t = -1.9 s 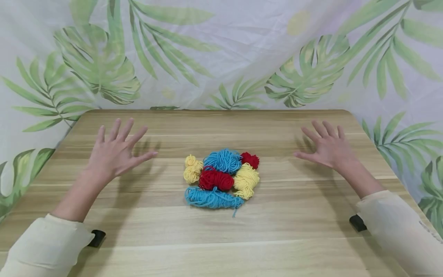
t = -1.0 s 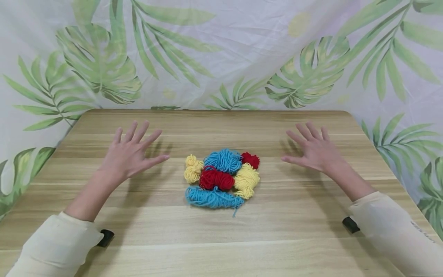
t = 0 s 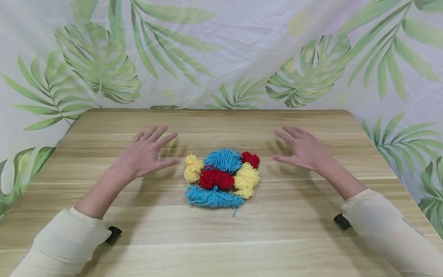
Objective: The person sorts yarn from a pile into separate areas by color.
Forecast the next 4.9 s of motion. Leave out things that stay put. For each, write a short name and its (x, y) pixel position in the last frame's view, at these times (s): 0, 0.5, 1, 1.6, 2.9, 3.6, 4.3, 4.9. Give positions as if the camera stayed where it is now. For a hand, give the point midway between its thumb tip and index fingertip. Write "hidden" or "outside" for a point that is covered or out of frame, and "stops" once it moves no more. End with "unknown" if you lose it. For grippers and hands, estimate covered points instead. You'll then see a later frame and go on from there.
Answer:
small yellow yarn bundle: (193, 168) (193, 168) (193, 168) (193, 168) (191, 167) (180, 159) (160, 150) (146, 149)
left hand: (171, 147) (177, 149) (184, 153) (190, 162) (184, 165) (173, 158) (153, 150) (139, 148)
right hand: (266, 144) (260, 146) (256, 147) (251, 152) (242, 178) (237, 178) (236, 179) (240, 179)

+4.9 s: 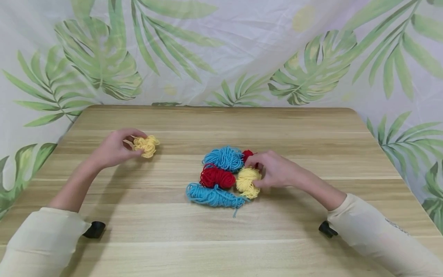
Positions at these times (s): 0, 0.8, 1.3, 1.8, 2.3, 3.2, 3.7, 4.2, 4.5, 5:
small yellow yarn bundle: (147, 146) (141, 147) (137, 146) (136, 146) (138, 147) stops
large yellow yarn ball: (248, 182) (254, 170) (252, 158) (243, 150) (233, 145) (213, 145) (204, 147) (194, 148) (188, 149) (181, 148)
left hand: (140, 146) (134, 147) (131, 146) (129, 145) (130, 145) (133, 147) stops
right hand: (241, 177) (248, 164) (247, 152) (238, 145) (228, 140) (208, 141) (199, 141) (190, 141) (184, 143) (177, 141)

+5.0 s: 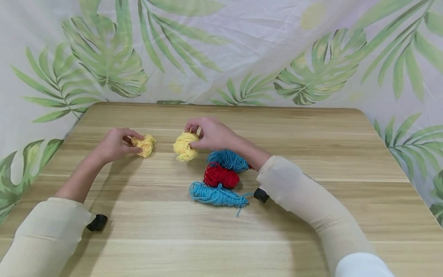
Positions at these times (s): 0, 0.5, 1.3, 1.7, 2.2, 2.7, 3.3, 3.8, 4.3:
large yellow yarn ball: (186, 146) (180, 145) (173, 145) (171, 145) (165, 146) stops
right hand: (181, 140) (176, 137) (169, 138) (167, 137) (161, 139) (156, 140) stops

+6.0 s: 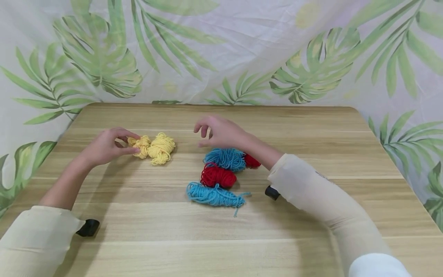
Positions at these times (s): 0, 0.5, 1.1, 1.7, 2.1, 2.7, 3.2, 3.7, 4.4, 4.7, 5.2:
round blue yarn bundle: (225, 159) (225, 159) (225, 159) (225, 159) (224, 160) (226, 152) (228, 145) (232, 138) (237, 131) (239, 130) (239, 127)
left hand: (134, 145) (134, 142) (137, 138) (150, 136) (158, 136) (169, 136) (176, 139) (183, 143) (186, 149) (186, 151) (189, 159)
right hand: (189, 140) (202, 142) (215, 146) (219, 153) (220, 157) (225, 148) (228, 140) (232, 134) (238, 127) (238, 126) (239, 123)

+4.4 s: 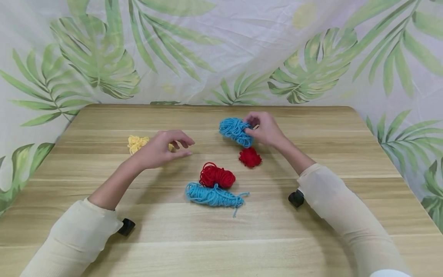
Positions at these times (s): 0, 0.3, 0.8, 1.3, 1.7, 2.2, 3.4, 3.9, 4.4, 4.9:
round blue yarn bundle: (236, 132) (237, 130) (237, 127) (239, 123) (242, 120) stops
long blue yarn skein: (214, 195) (214, 195) (214, 195) (214, 195) (214, 195) (214, 196) (215, 194) (212, 196) (212, 190) (215, 171)
left hand: (185, 150) (185, 152) (188, 159) (192, 172) (191, 180) (189, 189) (192, 188) (192, 186) (192, 176) (191, 160)
right hand: (236, 128) (237, 126) (237, 123) (239, 119) (242, 116) stops

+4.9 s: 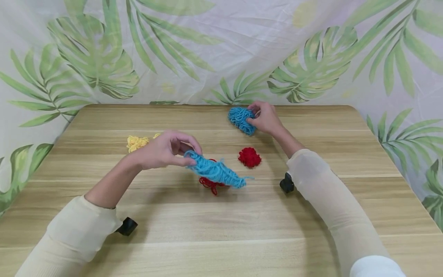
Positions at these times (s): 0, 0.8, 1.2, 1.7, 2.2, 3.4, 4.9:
long blue yarn skein: (215, 171) (211, 136) (209, 129) (210, 128) (210, 127) (211, 122) (222, 123)
left hand: (190, 161) (188, 135) (187, 132) (189, 132) (191, 131) (195, 127) (212, 126)
right hand: (239, 115) (243, 119) (244, 122) (246, 126) (247, 133) (243, 145) (241, 151)

